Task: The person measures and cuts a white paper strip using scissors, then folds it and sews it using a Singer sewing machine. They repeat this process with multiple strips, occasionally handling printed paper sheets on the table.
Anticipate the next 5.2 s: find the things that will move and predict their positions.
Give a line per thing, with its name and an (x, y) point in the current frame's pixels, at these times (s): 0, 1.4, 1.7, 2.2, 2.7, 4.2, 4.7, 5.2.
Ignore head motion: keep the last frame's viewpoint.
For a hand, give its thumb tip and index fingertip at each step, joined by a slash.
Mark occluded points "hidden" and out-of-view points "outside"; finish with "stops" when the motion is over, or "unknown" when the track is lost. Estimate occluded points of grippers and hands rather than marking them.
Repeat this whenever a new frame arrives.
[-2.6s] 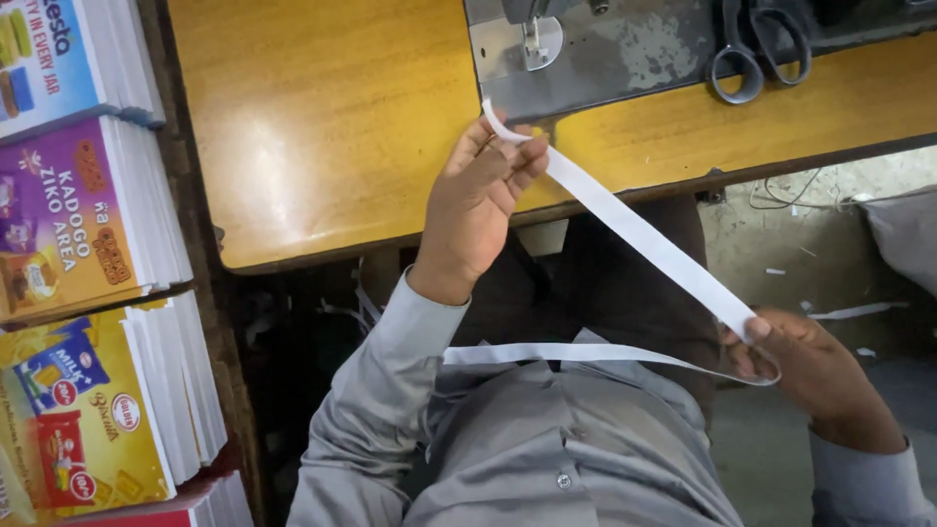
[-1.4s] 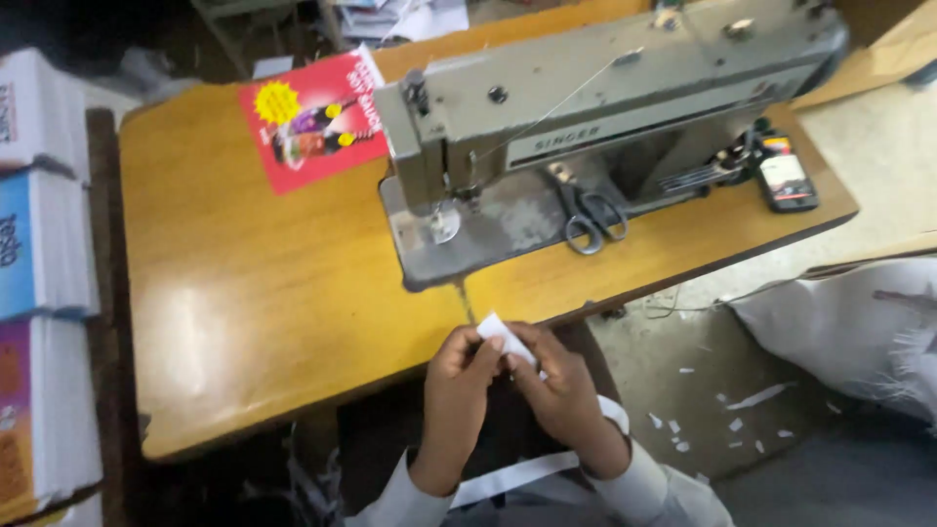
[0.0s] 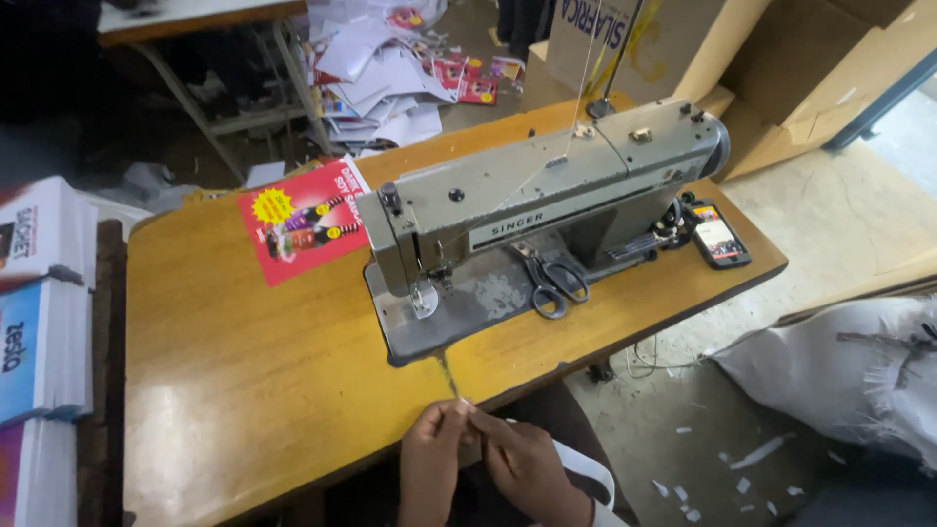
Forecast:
long white strip: (583, 464) (576, 455) (574, 455) (575, 459) (435, 332) (427, 321) (427, 321) (430, 314)
left hand: (462, 406)/(473, 422) (454, 387)/(457, 366) (448, 398)/(452, 373) (452, 394)/(452, 364) (442, 361)/(432, 326) (433, 354)/(425, 319) (431, 352)/(423, 317) (425, 347)/(431, 322)
right hand: (489, 442)/(471, 412) (457, 404)/(464, 398) (459, 404)/(456, 382) (470, 411)/(463, 386) (448, 372)/(441, 343) (439, 364)/(436, 338) (439, 360)/(435, 335) (442, 361)/(446, 362)

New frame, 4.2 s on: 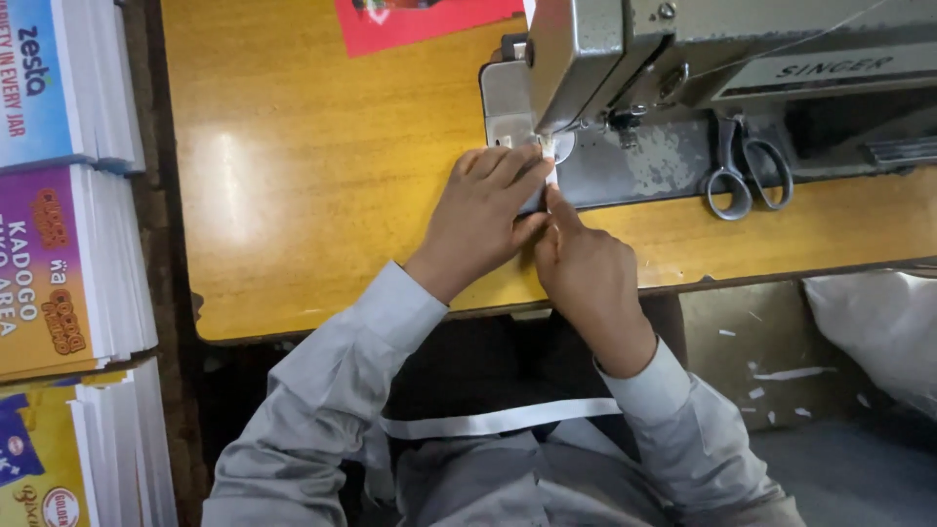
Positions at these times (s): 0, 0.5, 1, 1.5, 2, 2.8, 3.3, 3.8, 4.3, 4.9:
long white strip: (552, 176) (552, 176) (558, 166) (559, 215) (562, 252) (564, 265) (563, 257) (560, 243) (558, 232) (560, 225)
left hand: (548, 222)/(550, 171) (546, 218)/(548, 169) (542, 211)/(560, 180) (557, 208)/(553, 197) (566, 228)/(555, 194) (570, 234)/(560, 185) (575, 241)/(564, 192) (573, 246)/(563, 207) outside (540, 225)/(521, 186)
right hand: (552, 237)/(553, 199) (554, 233)/(554, 195) (553, 231)/(554, 231) (564, 268)/(569, 229) (563, 310)/(566, 272) (577, 315)/(562, 276) (556, 319)/(562, 270) (555, 314)/(558, 266) (565, 323)/(566, 275) (565, 325)/(570, 274)

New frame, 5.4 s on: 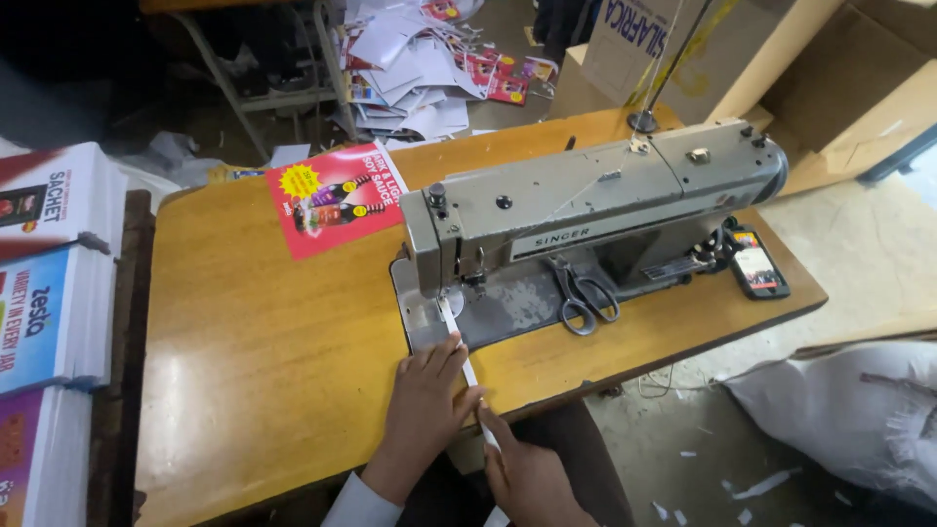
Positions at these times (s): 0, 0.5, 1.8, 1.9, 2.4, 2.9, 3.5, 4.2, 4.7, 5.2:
long white strip: (473, 381) (459, 377) (456, 395) (453, 391) (446, 380) (445, 372) (437, 351) (412, 389) stops
metal scissors: (577, 294) (577, 294) (577, 294) (577, 294) (577, 294) (577, 294) (577, 294) (575, 298) (582, 303) (571, 407)
red soy sauce flyer with white strip edging: (337, 198) (337, 198) (337, 198) (337, 198) (337, 198) (337, 198) (323, 195) (308, 191) (292, 172) (244, 195)
left hand: (480, 391)/(466, 349) (479, 398)/(463, 361) (472, 375)/(456, 347) (472, 375)/(456, 347) (478, 390)/(463, 356) (473, 381)/(461, 353) (467, 355)/(455, 333) (424, 224)/(420, 228) (407, 223)/(420, 222) (342, 236)/(356, 231)
right hand: (487, 452)/(483, 408) (498, 457)/(489, 417) (493, 455)/(480, 413) (494, 455)/(475, 413) (498, 458)/(474, 420) (491, 437)/(473, 401) (479, 407)/(466, 380) (570, 333)/(569, 309) (568, 327)/(585, 312) (588, 465)/(595, 482)

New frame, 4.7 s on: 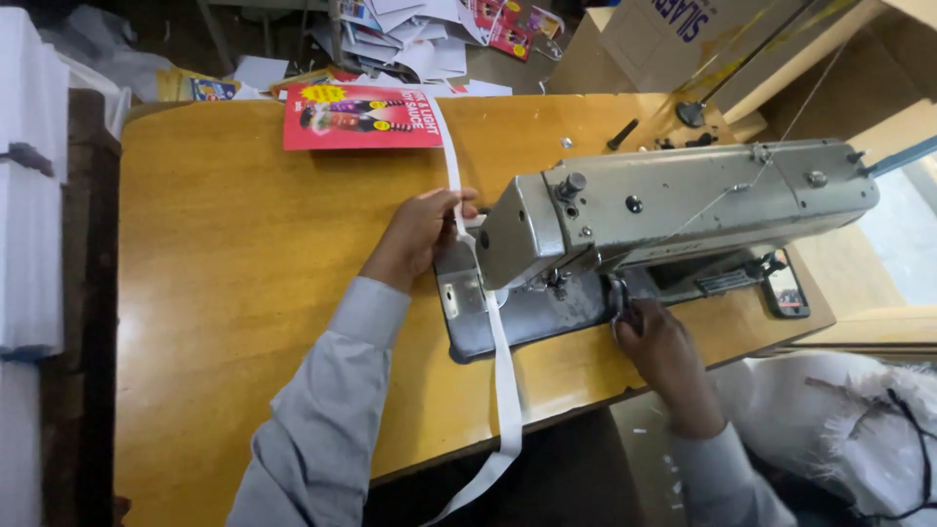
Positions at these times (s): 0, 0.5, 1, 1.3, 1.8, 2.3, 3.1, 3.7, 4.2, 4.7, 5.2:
long white strip: (508, 403) (508, 403) (508, 403) (508, 403) (508, 403) (508, 403) (550, 416) (555, 410) (538, 378) (541, 399) (537, 389)
metal scissors: (624, 300) (617, 413) (466, 373) (455, 378) (529, 411) (651, 325) (671, 306) stops
red soy sauce flyer with white strip edging: (363, 116) (297, 153) (285, 180) (263, 184) hidden hidden hidden hidden hidden hidden hidden
left hand: (462, 193)/(470, 192) (389, 199)/(403, 195) (387, 199)/(410, 205) (382, 197)/(405, 204) (358, 189)/(311, 169) (460, 299)/(452, 299) (561, 526)/outside (539, 380)/(519, 347) (537, 376)/(518, 335) (540, 407)/(522, 364) (534, 398)/(519, 355)
right hand: (616, 327)/(631, 312) (647, 478)/(644, 491) (511, 416)/(483, 448) (460, 391)/(460, 422) (564, 467)/(567, 490) (669, 390)/(662, 382) (549, 450)/(532, 393) (545, 433)/(542, 383) (547, 441)/(536, 401) (551, 466)/(541, 428) (548, 462)/(540, 425)

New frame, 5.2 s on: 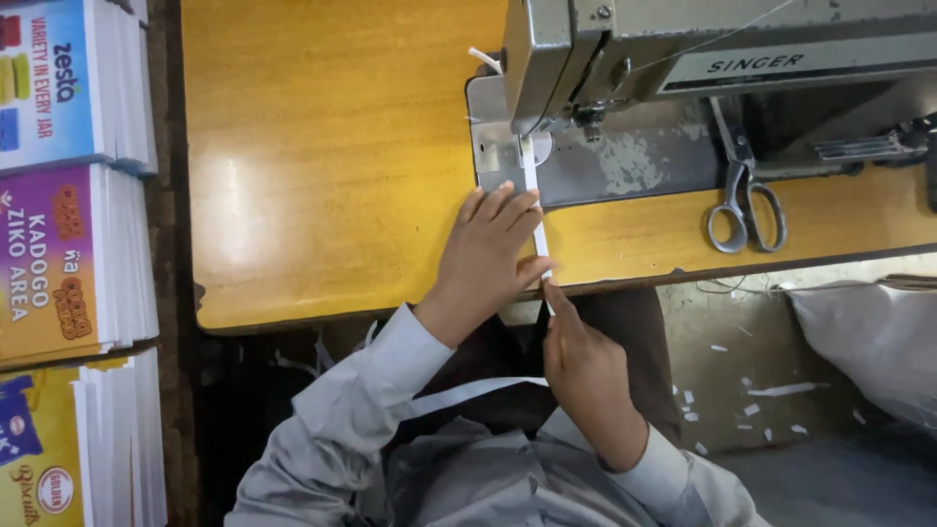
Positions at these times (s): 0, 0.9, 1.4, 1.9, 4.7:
long white strip: (542, 244) (547, 244) (560, 221) (570, 202) (561, 249)
left hand: (550, 264)/(541, 217) (520, 210)/(510, 180) outside outside outside

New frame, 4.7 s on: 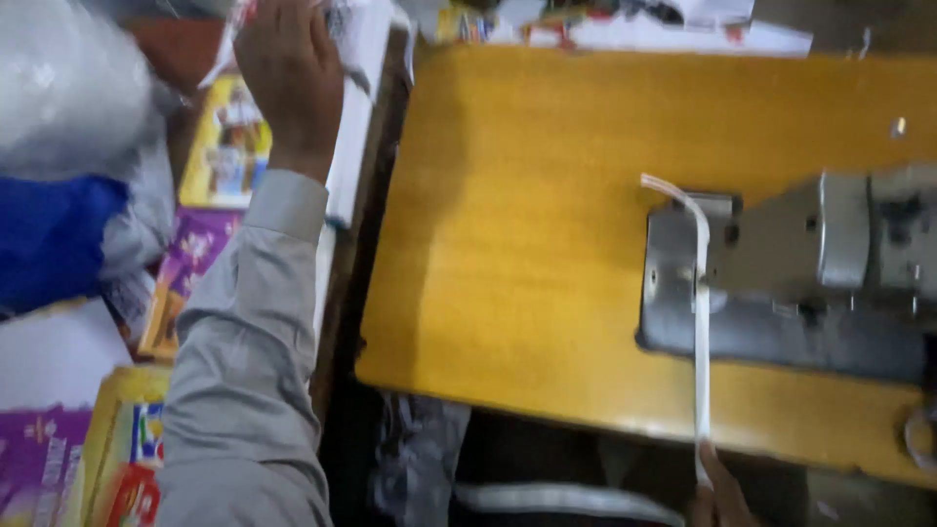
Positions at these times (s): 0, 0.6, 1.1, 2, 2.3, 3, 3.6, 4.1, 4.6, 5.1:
long white strip: (703, 381) (697, 470) (713, 479) (709, 436) (706, 439) (706, 417) (704, 398) (700, 355) (701, 370) (709, 423)
tomato paste sachet flyer: (293, 29) (614, 383) (618, 403) (612, 359) (611, 360) (611, 328) (612, 298) (611, 261) (618, 262) (621, 263)
left hand: (308, 10)/(314, 10) (683, 490)/(675, 479) (698, 508)/(687, 494) (701, 396)/(728, 356) (720, 419)/(711, 359) (705, 389)/(709, 362) (698, 396)/(701, 370) (696, 355)/(696, 334) (694, 361)/(707, 341) (729, 379)/(709, 350)
right hand: (700, 505)/(704, 452) (709, 496)/(700, 443) (715, 501)/(714, 450) (708, 504)/(706, 457) (705, 502)/(705, 457) (704, 480)/(703, 433) (706, 434)/(701, 397) (700, 392)/(695, 360) (705, 411)/(698, 367) (711, 505)/(713, 452)

